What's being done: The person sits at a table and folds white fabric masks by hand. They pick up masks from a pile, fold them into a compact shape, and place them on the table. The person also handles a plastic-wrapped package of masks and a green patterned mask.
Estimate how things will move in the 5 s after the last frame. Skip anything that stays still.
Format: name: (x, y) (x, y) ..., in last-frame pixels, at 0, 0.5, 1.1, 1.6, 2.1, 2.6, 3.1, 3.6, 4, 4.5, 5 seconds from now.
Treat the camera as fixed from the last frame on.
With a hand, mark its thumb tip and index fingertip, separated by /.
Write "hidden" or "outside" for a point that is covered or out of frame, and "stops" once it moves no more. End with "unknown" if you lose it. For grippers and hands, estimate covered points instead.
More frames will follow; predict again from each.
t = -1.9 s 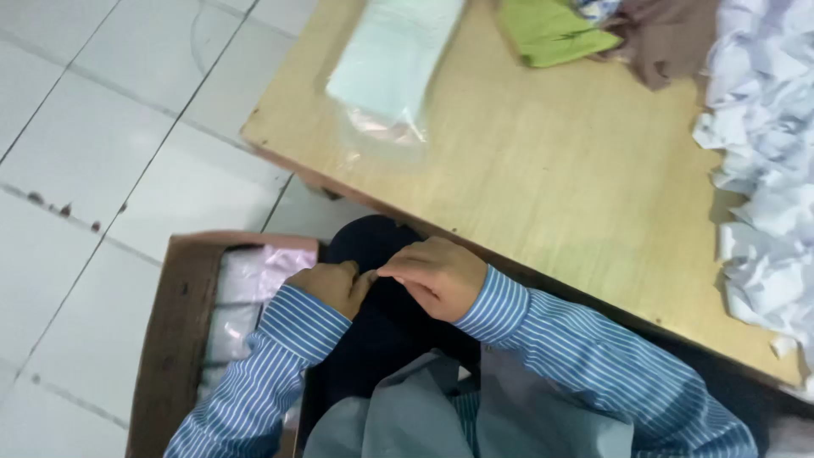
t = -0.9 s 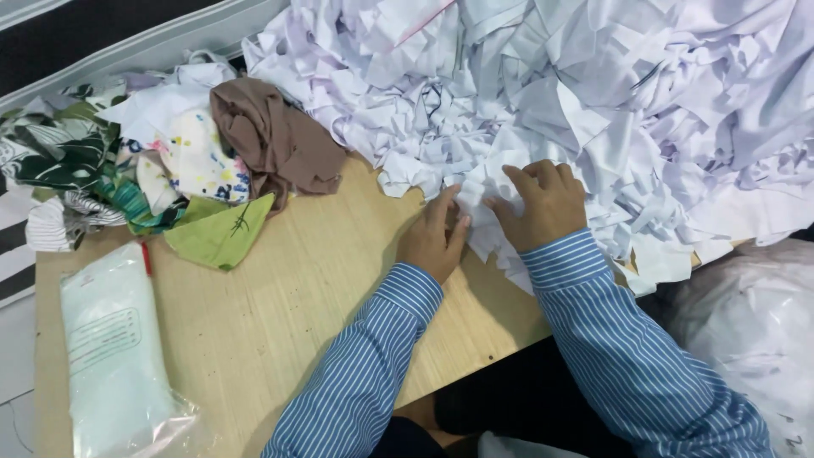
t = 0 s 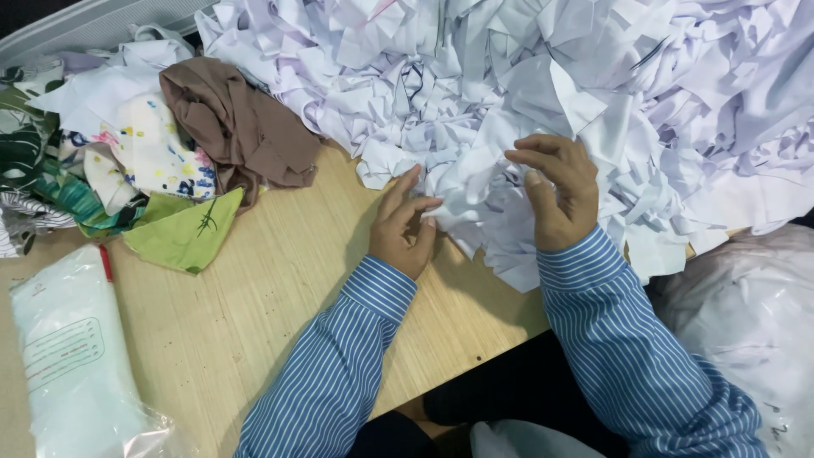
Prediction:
crumpled white fabric piece: hidden hidden hidden hidden hidden hidden (458, 167) (458, 167) (458, 167) (473, 191) (510, 183)
left hand: (430, 216)/(439, 203) (427, 226)/(432, 214) (399, 206)/(408, 186) (400, 210)/(412, 201) (398, 209)/(374, 172) (409, 215)/(417, 195) (405, 210)/(399, 188) (368, 197)/(384, 206) (428, 210)/(430, 208) (443, 229)/(451, 223) (441, 227)/(449, 224)
right hand: (534, 171)/(510, 153) (477, 196)/(467, 159) (502, 182)/(497, 163) (479, 179)/(487, 172) (527, 152)/(529, 135) (462, 210)/(450, 195) (404, 278)/(395, 271) (457, 230)/(449, 239) (546, 148)/(534, 143) (487, 162)/(504, 135) (567, 136)/(578, 142)

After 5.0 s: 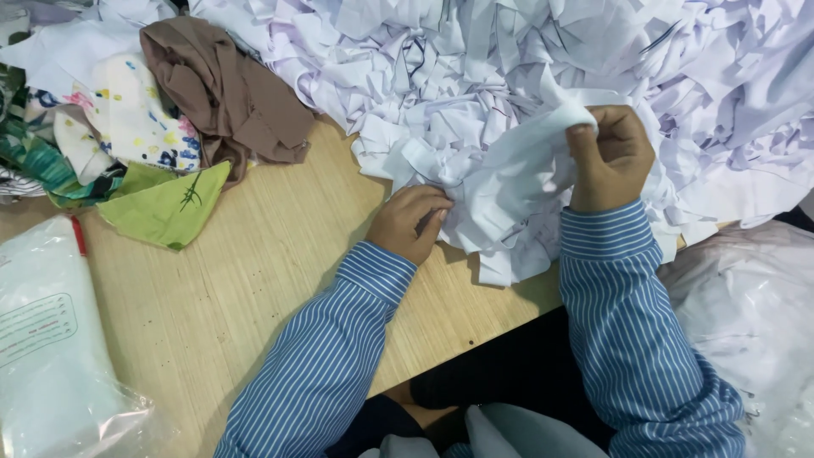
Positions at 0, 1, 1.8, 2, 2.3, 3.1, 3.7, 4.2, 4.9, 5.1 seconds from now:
crumpled white fabric piece: (524, 163) (488, 194) (481, 186) (481, 186) (481, 186) hidden hidden hidden hidden hidden
long white fabric strip: hidden hidden hidden hidden hidden hidden hidden hidden (542, 198) (510, 228)
left hand: (443, 210)/(451, 207) (374, 193)/(383, 181) (392, 187)/(390, 169) (404, 191)/(402, 174) (410, 195)/(410, 180) (412, 192)/(408, 176) (413, 195)/(413, 182) (413, 195)/(412, 165) (370, 176)/(377, 175) (403, 195)/(416, 221)
right hand: (577, 120)/(587, 127) (544, 141)/(554, 125) (609, 121)/(642, 92) (594, 136)/(617, 118) (568, 135)/(576, 131) (468, 197)/(475, 193) (571, 159)/(571, 143) (518, 169)/(502, 153) (461, 255)/(449, 252) (412, 316)/(401, 316)

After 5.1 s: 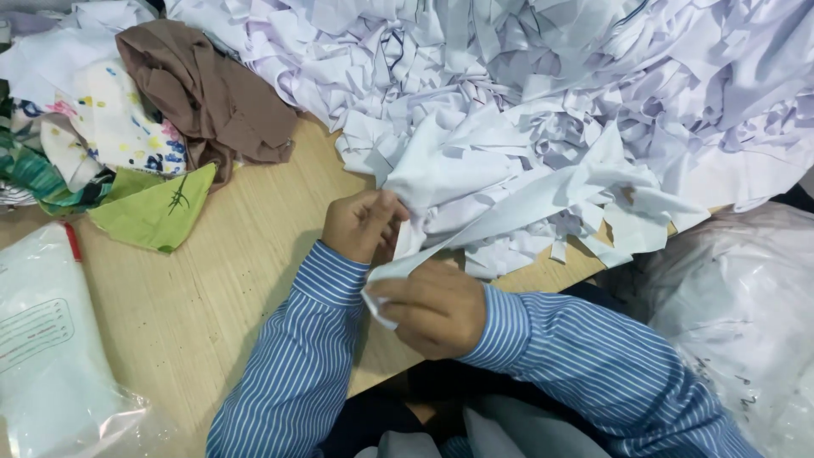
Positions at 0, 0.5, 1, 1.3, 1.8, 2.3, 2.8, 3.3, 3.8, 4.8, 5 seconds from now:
rounded triangular white fabric mask piece: hidden hidden hidden (536, 118) (534, 178) (410, 285) (366, 326) (270, 342) (271, 334) (258, 340) (258, 340)
long white fabric strip: (490, 223) (336, 233) (358, 197) hidden hidden hidden hidden hidden hidden hidden hidden
left hand: (385, 192)/(401, 218) (315, 207)/(322, 176) (342, 182)/(334, 153) (401, 274)/(385, 190) (396, 195)/(394, 166) (428, 261)/(418, 229) (332, 284)/(338, 285) (267, 320)/(266, 318) (249, 348)/(247, 321) (347, 351)/(311, 306) (353, 352)/(314, 301)
right hand: (392, 314)/(382, 314) (399, 280)/(375, 280) (484, 165)/(478, 160) (569, 125)/(574, 129) (506, 206)/(531, 213) (446, 275)/(465, 281) (415, 294)/(436, 286) (325, 278)/(326, 263) (344, 308)/(327, 287) (402, 224)/(390, 223) (398, 220)/(382, 222)

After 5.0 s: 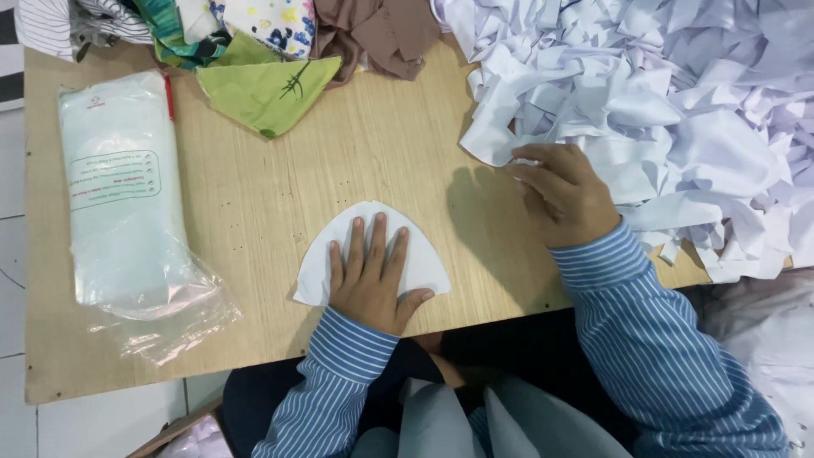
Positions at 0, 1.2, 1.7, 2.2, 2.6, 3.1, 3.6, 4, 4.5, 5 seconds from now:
pointed triangular white fabric mask piece: hidden hidden hidden hidden hidden hidden hidden hidden (571, 102) (626, 142)
long crumpled white fabric offcut: hidden (434, 282) (681, 133) (746, 111) (692, 112) (692, 112) (748, 82) (719, 76) (786, 88) (786, 88)
left hand: (435, 292)/(403, 232) (406, 281)/(413, 270) (413, 280)/(421, 267) (427, 282)/(438, 271) (542, 247)/(545, 237) (586, 181)/(568, 173) (588, 194)/(548, 144) (569, 140)/(564, 140) (497, 101)/(496, 105) (527, 104)/(539, 134)
right hand: (526, 172)/(510, 169) (425, 291)/(427, 242) (675, 128)/(671, 137) (788, 112)/(789, 112) (732, 184)/(753, 198) (614, 175)/(616, 166) (753, 123)/outside (601, 157)/(620, 126) (671, 128)/(665, 122) (614, 153)/(613, 162)

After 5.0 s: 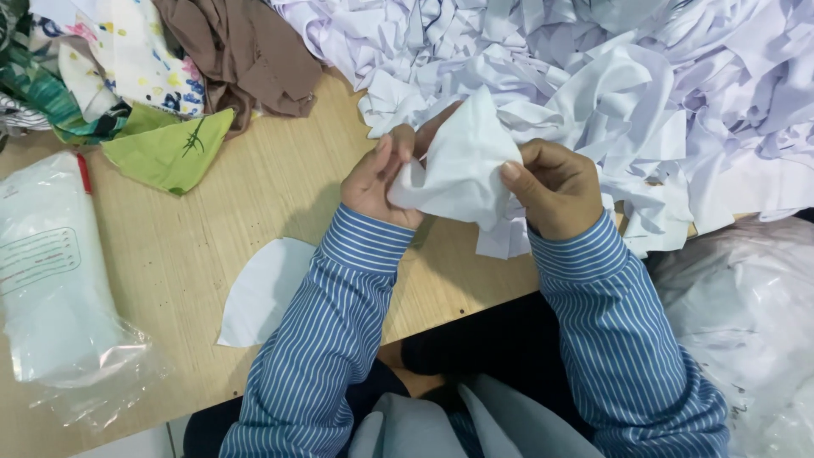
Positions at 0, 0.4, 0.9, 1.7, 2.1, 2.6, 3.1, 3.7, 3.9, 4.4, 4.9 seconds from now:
pointed triangular white fabric mask piece: (462, 165) (484, 210) (343, 310) (253, 315) (245, 315) (227, 311) stops
white fabric piece with thin strap: hidden hidden hidden hidden hidden hidden (488, 198) (302, 291) (320, 290) (340, 286) (319, 291)
left hand: (387, 137)/(404, 163) (442, 188)/(445, 165) (325, 290)/(320, 286) (259, 306)/(233, 274) (238, 319)/(204, 290) (403, 366)/(354, 291) (406, 362)/(371, 291) (403, 354)/(372, 297) (403, 356)/(366, 293) (396, 362)/(361, 287) (408, 351)/(352, 286)
right hand: (494, 164)/(498, 171) (523, 173)/(522, 176) (388, 274)/(380, 250) (362, 299)/(350, 296) (355, 306)/(345, 302) (385, 324)/(369, 298) (513, 182)/(498, 169) (311, 358)/(292, 345) (382, 284)/(359, 285) (412, 299)/(405, 289) (397, 301)/(403, 293)

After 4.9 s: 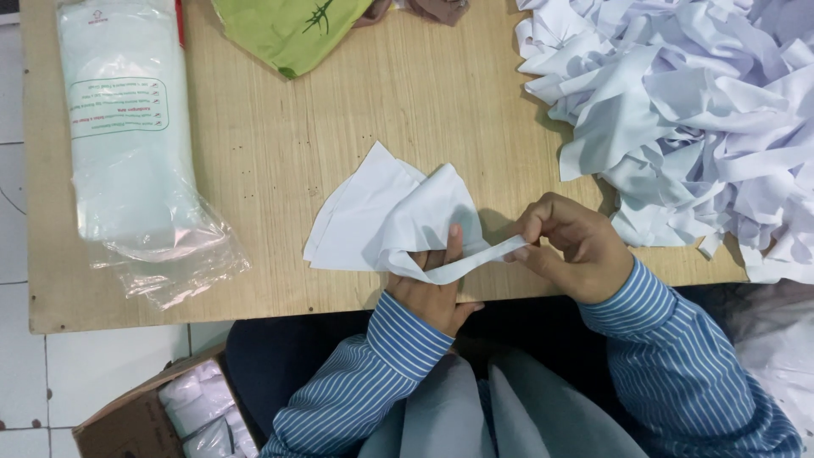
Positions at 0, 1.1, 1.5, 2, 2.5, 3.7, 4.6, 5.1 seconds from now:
white fabric piece with thin strap: (430, 219) (430, 216) (431, 214) (428, 215) (339, 215) (323, 210) (290, 260) (318, 227)
left hand: (479, 305)/(457, 223) (486, 301)/(478, 234) (496, 308)/(466, 233) (462, 289)/(400, 211) (274, 236)/(301, 219) (282, 219)/(279, 209) (249, 203)/(274, 230) (346, 247)/(297, 205)
right hand: (517, 251)/(531, 245) (505, 255)/(491, 233) (519, 239)/(495, 239) (514, 239)/(492, 251) (485, 243)/(487, 246) (481, 238)/(489, 237) (475, 243)/(492, 238) (479, 238)/(497, 235)

